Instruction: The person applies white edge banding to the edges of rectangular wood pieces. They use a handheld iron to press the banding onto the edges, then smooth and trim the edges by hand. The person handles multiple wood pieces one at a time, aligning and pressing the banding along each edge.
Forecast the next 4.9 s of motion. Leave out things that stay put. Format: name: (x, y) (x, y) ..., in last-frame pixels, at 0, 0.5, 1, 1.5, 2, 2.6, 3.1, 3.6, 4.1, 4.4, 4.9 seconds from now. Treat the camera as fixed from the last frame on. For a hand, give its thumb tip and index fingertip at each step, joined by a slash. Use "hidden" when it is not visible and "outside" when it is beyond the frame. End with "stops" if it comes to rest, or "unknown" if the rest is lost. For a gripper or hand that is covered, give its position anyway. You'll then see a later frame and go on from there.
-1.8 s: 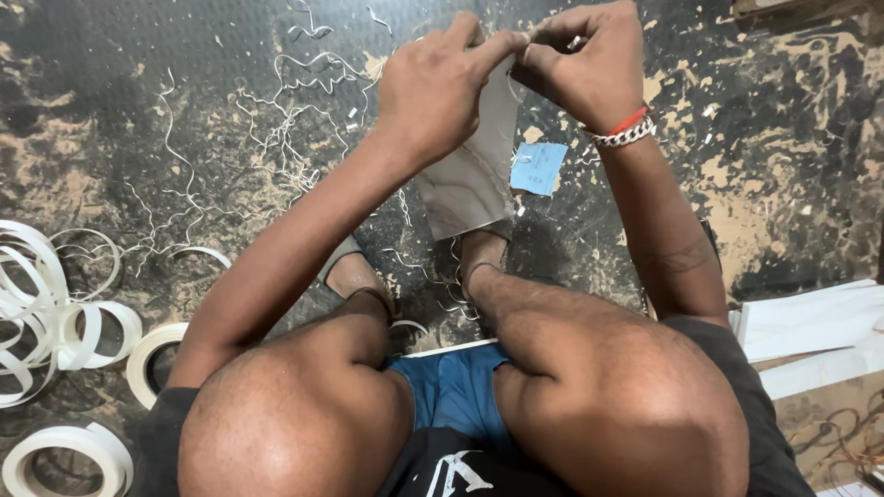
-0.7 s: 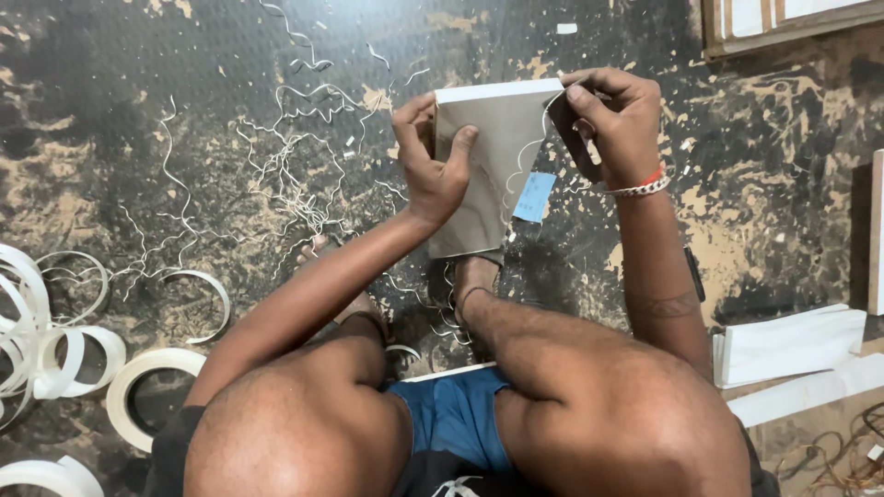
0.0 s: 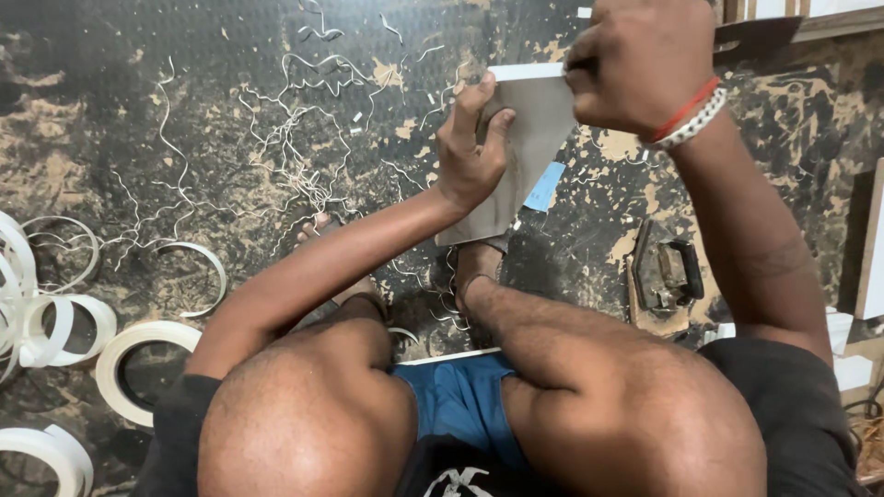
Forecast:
white marble-patterned wood panel: (514, 155) (515, 160) (503, 158) (476, 34) (530, 81) (481, 174) (486, 158) (498, 165) (508, 166) (516, 167) (514, 169)
dark slotted metal plane blade: (732, 43) (699, 36) (522, 71) (517, 178) (581, 146) (552, 170) (569, 171) (571, 160) (601, 115) (752, 68) (708, 54)
left hand: (508, 107)/(490, 73) (510, 109)/(496, 73) (488, 101)/(466, 54) (379, 78)/(354, 47) (413, 147)/(372, 69) (460, 139)/(454, 80) (456, 125)/(443, 55) (468, 131)/(454, 72) (491, 136)/(477, 90) (500, 135)/(489, 88) (507, 135)/(500, 84)
right hand: (585, 75)/(582, 63) (548, 76)/(547, 66) (540, 50)/(534, 40) (534, 111)/(501, 126) (544, 116)/(553, 124) (560, 137)/(563, 108) (585, 122)/(584, 120) (581, 110)/(575, 109) (596, 89)/(597, 73) (600, 87)/(603, 76) (563, 83)/(556, 74)

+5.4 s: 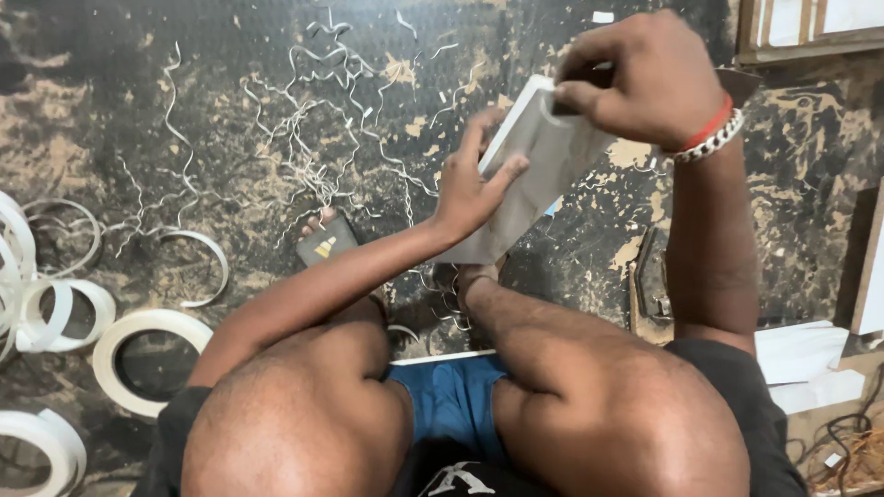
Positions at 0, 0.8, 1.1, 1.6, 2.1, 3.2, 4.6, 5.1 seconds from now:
white marble-patterned wood panel: (532, 173) (419, 166) (397, 162) (410, 175) (407, 163) (447, 155) (458, 160) (436, 156)
dark slotted metal plane blade: (732, 86) (584, 135) (657, 132) (559, 116) (563, 129) stops
small blue sandpaper piece: (554, 207) (554, 207) (554, 207) (554, 207) (554, 207) (571, 180) hidden hidden
left hand: (518, 164)/(499, 134) (476, 147)/(409, 134) (481, 157)/(420, 135) (488, 196)/(450, 172) (497, 172)/(464, 163) (453, 75)/(420, 52) (458, 78)/(450, 46) (429, 73)/(415, 43)
right hand: (557, 86)/(562, 75) (584, 123)/(581, 111) (549, 140)/(542, 134) (563, 61)/(565, 65) (488, 166)/(482, 167) (589, 155)/(582, 139) (465, 157)/(505, 81) (463, 225)/(497, 155)

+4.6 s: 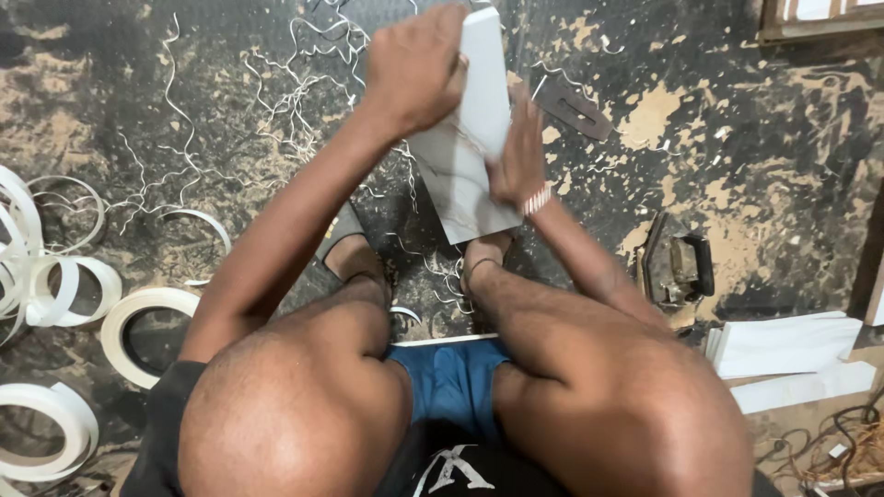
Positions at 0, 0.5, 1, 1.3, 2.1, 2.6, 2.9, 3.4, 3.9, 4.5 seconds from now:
white marble-patterned wood panel: (463, 138) (440, 134) (457, 141) (434, 132) (454, 135) (450, 131) (466, 143) (452, 134) (453, 135) (484, 139)
small blue sandpaper piece: hidden hidden hidden hidden hidden hidden hidden (524, 251) (544, 218) (582, 151)
left hand: (463, 51)/(455, 17) (434, 46)/(419, 13) (444, 50)/(451, 11) (428, 39)/outside (452, 52)/(442, 10) (450, 47)/(434, 16) (475, 58)/(465, 26) (445, 50)/(434, 17) (445, 57)/(434, 22) (482, 78)/(442, 9)
right hand: (470, 135)/(513, 55) (467, 206)/(504, 133) (415, 34)/outside (472, 214)/(507, 144) (470, 171)/(505, 94) (472, 171)/(510, 94) (452, 50)/outside (499, 233)/(534, 189) (515, 183)/(523, 179) (546, 69)/(545, 49)

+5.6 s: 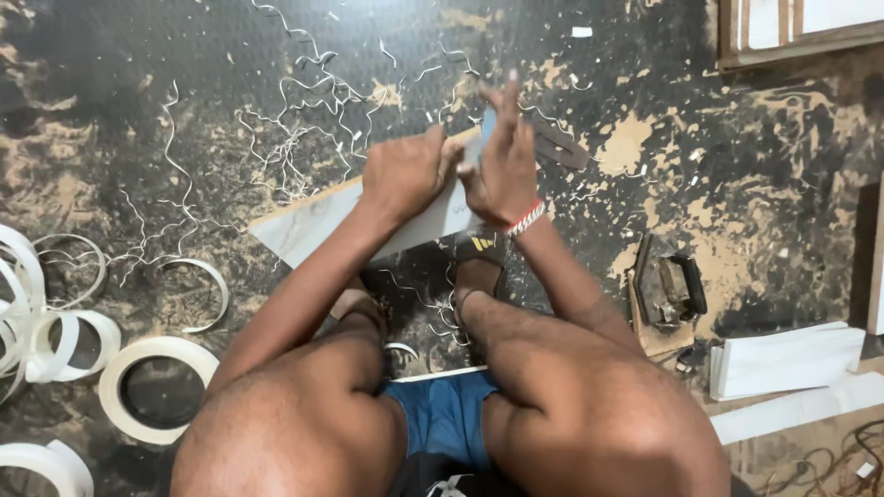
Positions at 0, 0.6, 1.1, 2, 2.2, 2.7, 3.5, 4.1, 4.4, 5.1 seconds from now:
white marble-patterned wood panel: (387, 207) (365, 199) (359, 204) (368, 217) (344, 206) (356, 189) (375, 208) (365, 201) (368, 220) (369, 215)
small blue sandpaper piece: (488, 131) (471, 184) (464, 170) (451, 144) (462, 169) (485, 219) (488, 125) hidden hidden hidden
left hand: (460, 143)/(437, 142) (445, 131)/(417, 137) (444, 135)/(416, 136) (444, 145)/(417, 149) (426, 136)/(399, 138) (398, 112)/(378, 124) (440, 130)/(414, 136) (423, 122)/(398, 134) (439, 151)/(418, 155) (448, 153)/(421, 153)
right hand: (462, 157)/(525, 76) (450, 201)/(483, 112) (453, 193)/(477, 107) (450, 173)/(465, 85) (450, 215)/(464, 126) (464, 204)/(489, 162) (457, 105)/(471, 104) (481, 188)/(501, 121) (441, 158)/(465, 62) (467, 173)/(503, 89)

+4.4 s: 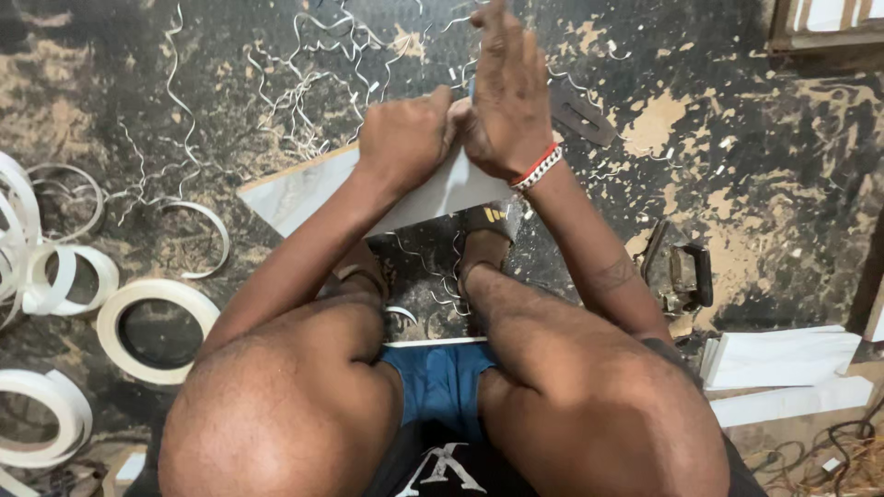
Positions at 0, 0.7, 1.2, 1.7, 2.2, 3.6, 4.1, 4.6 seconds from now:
white marble-patterned wood panel: (380, 179) (381, 174) (385, 131) (404, 162) (438, 56) (376, 162) (380, 176) (364, 167)
left hand: (461, 113)/(438, 114) (471, 116)/(442, 112) (415, 51)/(396, 62) (463, 100)/(432, 100) (288, 63)/(322, 36) (474, 127)/(427, 122) (478, 140)/(432, 135) (463, 129)/(421, 121)
right hand: (465, 120)/(503, 13) (492, 140)/(541, 49) (499, 161)/(520, 131) (482, 81)/(496, 79) (587, 134)/(574, 120) (530, 126)/(607, 62) (531, 109)/(609, 49) (514, 117)/(594, 46)

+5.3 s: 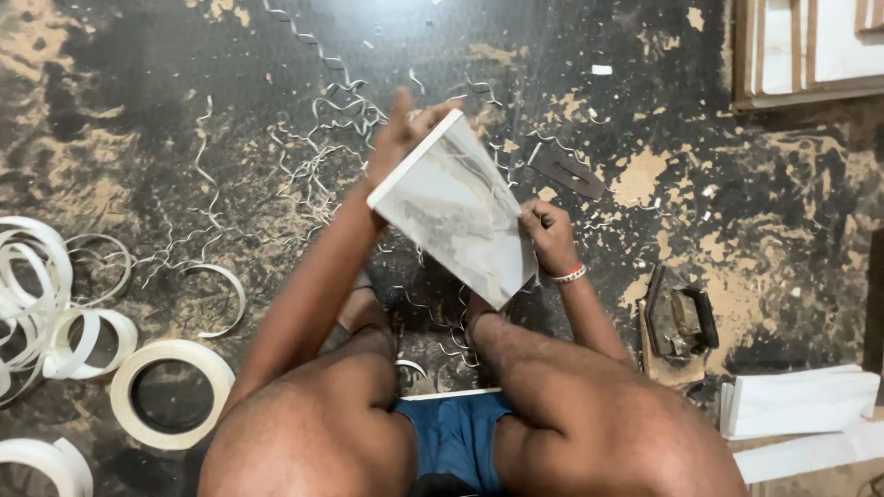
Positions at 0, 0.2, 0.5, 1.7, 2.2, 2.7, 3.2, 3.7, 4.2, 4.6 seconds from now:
white marble-patterned wood panel: (459, 207) (473, 196) (471, 190) (492, 210) (459, 196) (559, 206) (770, 410) (808, 430) (807, 406) (807, 406)
small blue sandpaper piece: (533, 269) (533, 277) (533, 263) hidden (552, 270) (577, 278) stops
left hand: (398, 95)/(469, 123) (447, 137)/(442, 133) (450, 101)/(428, 117) (482, 127)/(451, 139) (408, 112)/(395, 133) (472, 123)/(471, 110) (735, 460)/(764, 408) (710, 451)/(725, 420) (607, 355)/(621, 341) (591, 235)/(601, 220)
right hand: (517, 202)/(513, 213) (528, 204)/(524, 217) (541, 221)/(540, 195) (496, 116)/(537, 38) (551, 246)/(577, 209) (621, 290)/(637, 288) (745, 470)/(780, 461) (790, 437)/(834, 425) (735, 353)/(765, 357) outside

